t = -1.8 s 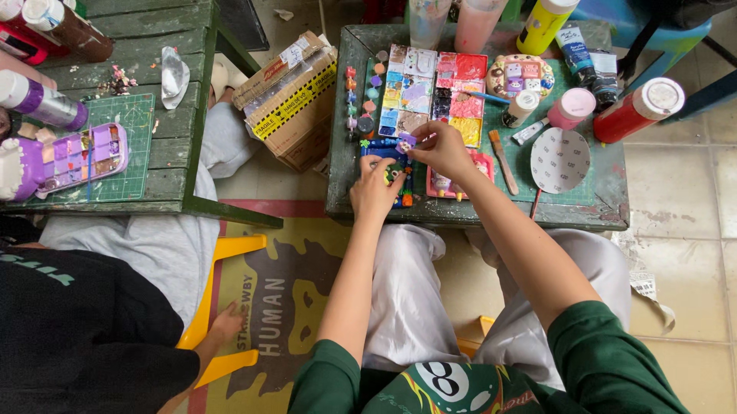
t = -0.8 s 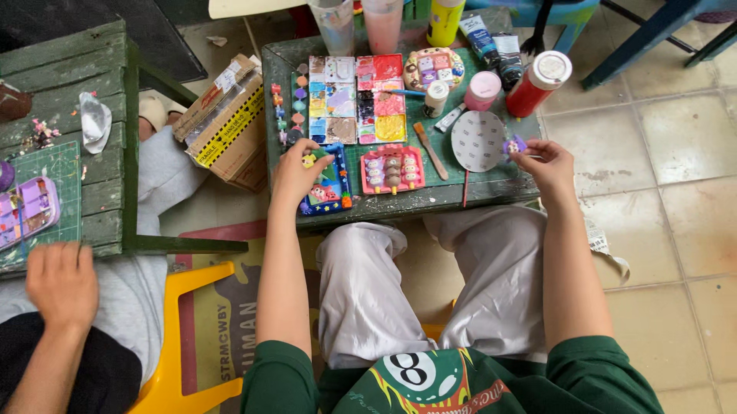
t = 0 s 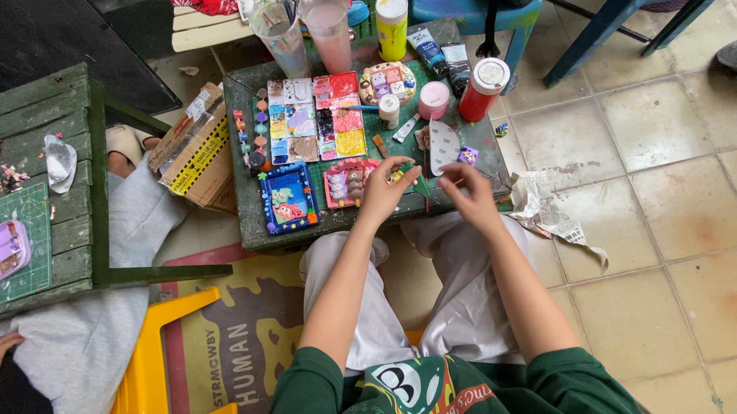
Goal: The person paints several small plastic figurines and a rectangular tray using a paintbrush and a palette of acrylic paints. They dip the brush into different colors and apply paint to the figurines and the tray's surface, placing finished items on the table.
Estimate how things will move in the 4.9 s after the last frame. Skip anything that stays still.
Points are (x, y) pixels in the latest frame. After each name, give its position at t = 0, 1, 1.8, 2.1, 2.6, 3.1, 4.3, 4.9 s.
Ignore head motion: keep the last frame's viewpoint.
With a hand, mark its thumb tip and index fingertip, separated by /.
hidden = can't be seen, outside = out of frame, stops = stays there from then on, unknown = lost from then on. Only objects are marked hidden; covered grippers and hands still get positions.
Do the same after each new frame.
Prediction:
yellow SpongeBob figurine: (396, 176) hidden (402, 155) stops
dark green figurine: (419, 183) (461, 164) (354, 192) (352, 193) (354, 191) (376, 198) (388, 211) (405, 219)
flat wooden paintbrush: (382, 147) (382, 147) (388, 160) (386, 157) (425, 178) (443, 206) (400, 289) (472, 236)
left hand: (418, 171)/(411, 161) (422, 156)/(414, 128) (352, 187)/(366, 177) (340, 188)/(358, 178) (346, 185)/(363, 174) (361, 190)/(387, 177) (373, 197)/(401, 182) (394, 205)/(416, 198)
right hand: (438, 180)/(439, 169) (465, 172)/(460, 169) (411, 181)/(420, 176) (414, 177)/(424, 173) (441, 175)/(447, 164) (475, 190)/(464, 193) (433, 264)/(427, 249) (474, 230)/(460, 222)

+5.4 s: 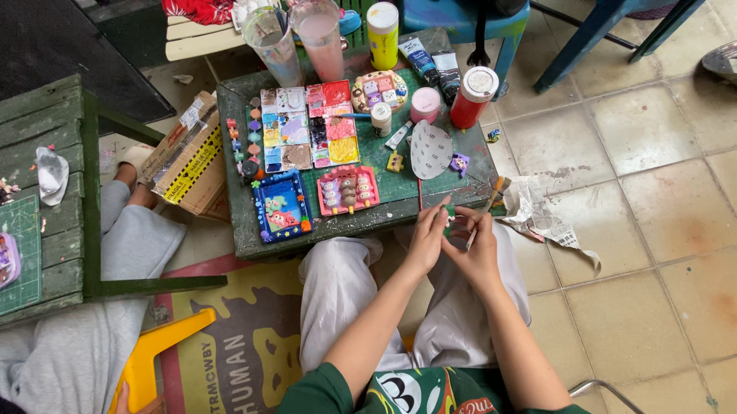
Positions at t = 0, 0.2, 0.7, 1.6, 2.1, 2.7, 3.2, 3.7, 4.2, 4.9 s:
purple figurine: (458, 163) (458, 163) (458, 163) (458, 163) (458, 163) (458, 163) (458, 163) (456, 162) (468, 169) (426, 225)
yellow SpongeBob figurine: (395, 162) (395, 162) (400, 184) (410, 227) (397, 235) (396, 235) (397, 233) (391, 167) (391, 164) (391, 157)
dark green figurine: (448, 216) (479, 191) (477, 169) (475, 175) stops
flat wooden paintbrush: (488, 205) (512, 188) (508, 164) (456, 217) (463, 250) (434, 290) (448, 279) (483, 152) (504, 164) (464, 259)
left hand: (442, 211)/(446, 198) (420, 192)/(406, 175) (395, 168)/(390, 148) (401, 237)/(401, 199) (376, 225)/(398, 212) (375, 224)/(400, 207) (381, 220)/(397, 210) (381, 148)/(383, 146) (388, 149)/(381, 132) (410, 211)/(436, 194)
right hand: (440, 235)/(469, 225) (470, 201)/(497, 196) (465, 175)/(493, 164) (428, 232)/(451, 229) (460, 253)/(455, 231) (428, 285)/(422, 271) (437, 279)/(430, 263) (450, 171)/(470, 160) (457, 174)/(484, 166) (460, 266)/(459, 247)

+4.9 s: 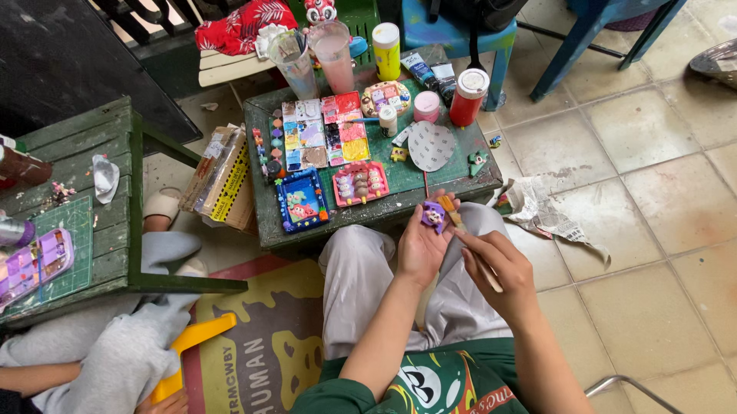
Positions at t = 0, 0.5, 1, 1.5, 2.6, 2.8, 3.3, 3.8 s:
purple figurine: (433, 215) (427, 216) (428, 216) (430, 221) (448, 180) (447, 173) stops
flat wooden paintbrush: (470, 241) (457, 266) (469, 267) (462, 258) (473, 168) (478, 158) (471, 66) (471, 48)
round grey patterned foil disc: (431, 146) (431, 146) (431, 146) (431, 146) (421, 149) (416, 159) (437, 77) (431, 87)
left hand: (418, 206)/(441, 191) (413, 207)/(435, 192) (413, 210)/(435, 196) (418, 213)/(433, 201) (413, 168)/(407, 155) (402, 179)/(398, 168) (371, 190)/(376, 180) (386, 194)/(389, 186)
right hand: (467, 250)/(464, 230) (452, 262)/(446, 247) (460, 261)/(456, 252) (448, 257)/(445, 249) (448, 194)/(464, 173) (441, 182)/(464, 168) (435, 73)/(464, 61) (446, 70)/(458, 46)

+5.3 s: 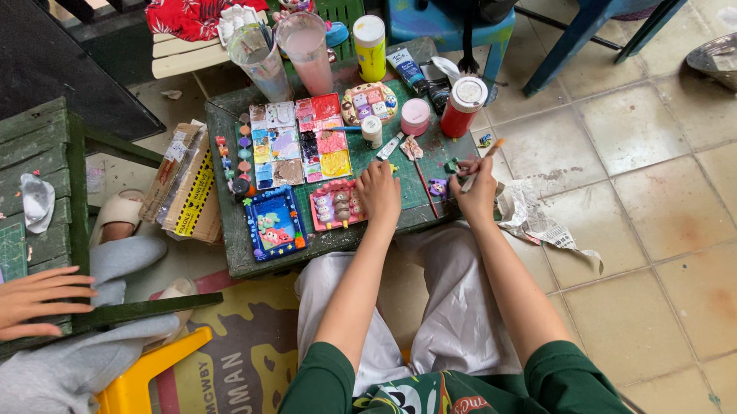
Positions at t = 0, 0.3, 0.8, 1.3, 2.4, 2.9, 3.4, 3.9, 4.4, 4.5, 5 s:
dark green figurine: (455, 168) (452, 160) (437, 160) (412, 180) (405, 183) stops
mint green Squidward figurine: (267, 222) (267, 222) (267, 222) (267, 222) (279, 211) (364, 217) (445, 255) (448, 261) (437, 254) (434, 253) (424, 254)
flat wooden paintbrush: (481, 163) (485, 160) (464, 156) (443, 169) (485, 183) (444, 219) (519, 277) (470, 278) (450, 277) (456, 287) (465, 276)
left hand: (397, 178)/(385, 162) (396, 174)/(387, 158) (400, 182)/(393, 151) (396, 183)/(385, 164) (289, 209)/(274, 196) (379, 199)/(369, 189) (429, 231)/(445, 224) (420, 227)/(445, 217) (414, 226)/(438, 215) (413, 227)/(436, 215) (407, 227)/(431, 216)
right hand: (448, 172)/(473, 162) (446, 168)/(474, 159) (435, 166)/(459, 155) (408, 188)/(430, 171) (460, 179)/(475, 181) (419, 227)/(434, 225) (507, 278)/(511, 264) (462, 291)/(459, 277) (447, 290)/(441, 279) (448, 287)/(442, 275) (455, 285)/(448, 272)

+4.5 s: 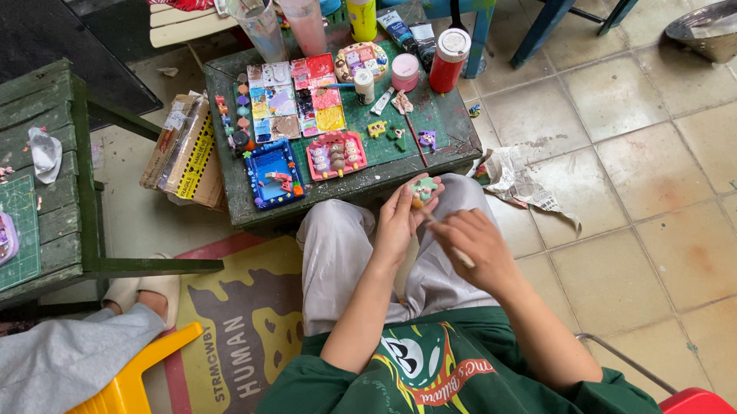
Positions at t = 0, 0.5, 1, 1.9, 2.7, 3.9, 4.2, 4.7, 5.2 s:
mint green Squidward figurine: (424, 190) (416, 194) (418, 197) (435, 123) (425, 116) stops
pink Patrick figurine: (279, 178) (279, 178) (279, 178) (279, 178) (272, 171) (360, 191) (363, 192) (361, 193) (387, 209)
flat wooden paintbrush: (446, 233) (455, 223) (451, 222) (471, 117) (490, 140) (395, 226) (405, 226) (408, 230) (427, 199)
left hand: (406, 185)/(428, 175) (400, 187)/(423, 177) (402, 190)/(424, 180) (348, 188)/(342, 171) (286, 172)/(277, 170) (351, 195)/(375, 180) (354, 196)/(378, 180) (351, 195)/(377, 180) (384, 211)/(400, 207)
right hand: (438, 235)/(433, 222) (445, 233)/(438, 218) (443, 239)/(436, 228) (432, 132)/(462, 117) (464, 138)/(481, 142) (392, 235)/(387, 223) (396, 225)/(394, 212) (398, 228)/(396, 222) (395, 224)/(415, 213)

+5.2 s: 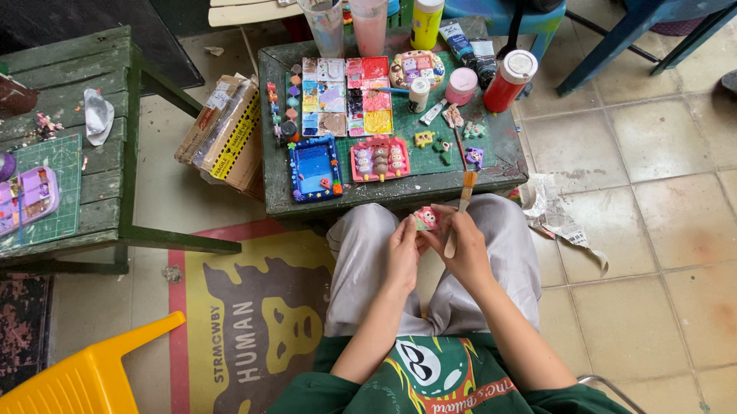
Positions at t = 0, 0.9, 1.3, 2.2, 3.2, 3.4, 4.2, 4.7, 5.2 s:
pink Patrick figurine: (425, 219) (504, 144) stops
tiny red figurine: (325, 183) (325, 183) (325, 183) (321, 184) (419, 203) (422, 204) (441, 212) (461, 170) (461, 170)
flat wooden paintbrush: (459, 214) (526, 144) (537, 151) (524, 163) (476, 236) (465, 246) (471, 218) (478, 167) (497, 170)
left hand: (411, 218)/(426, 217) (301, 190)/(297, 173) (306, 177)/(300, 175) (327, 184)/(323, 171) (415, 213)/(413, 195) (417, 215)/(415, 196) (436, 219)/(435, 205) (314, 212)/(306, 205) (304, 182)/(291, 182)
right hand: (423, 234)/(446, 226) (489, 146)/(512, 140) (505, 140)/(522, 143) (498, 158)/(507, 165) (466, 232)/(461, 221) (453, 242)/(447, 231) (446, 220)/(468, 218) (463, 175)/(472, 167) (479, 161)/(492, 160)

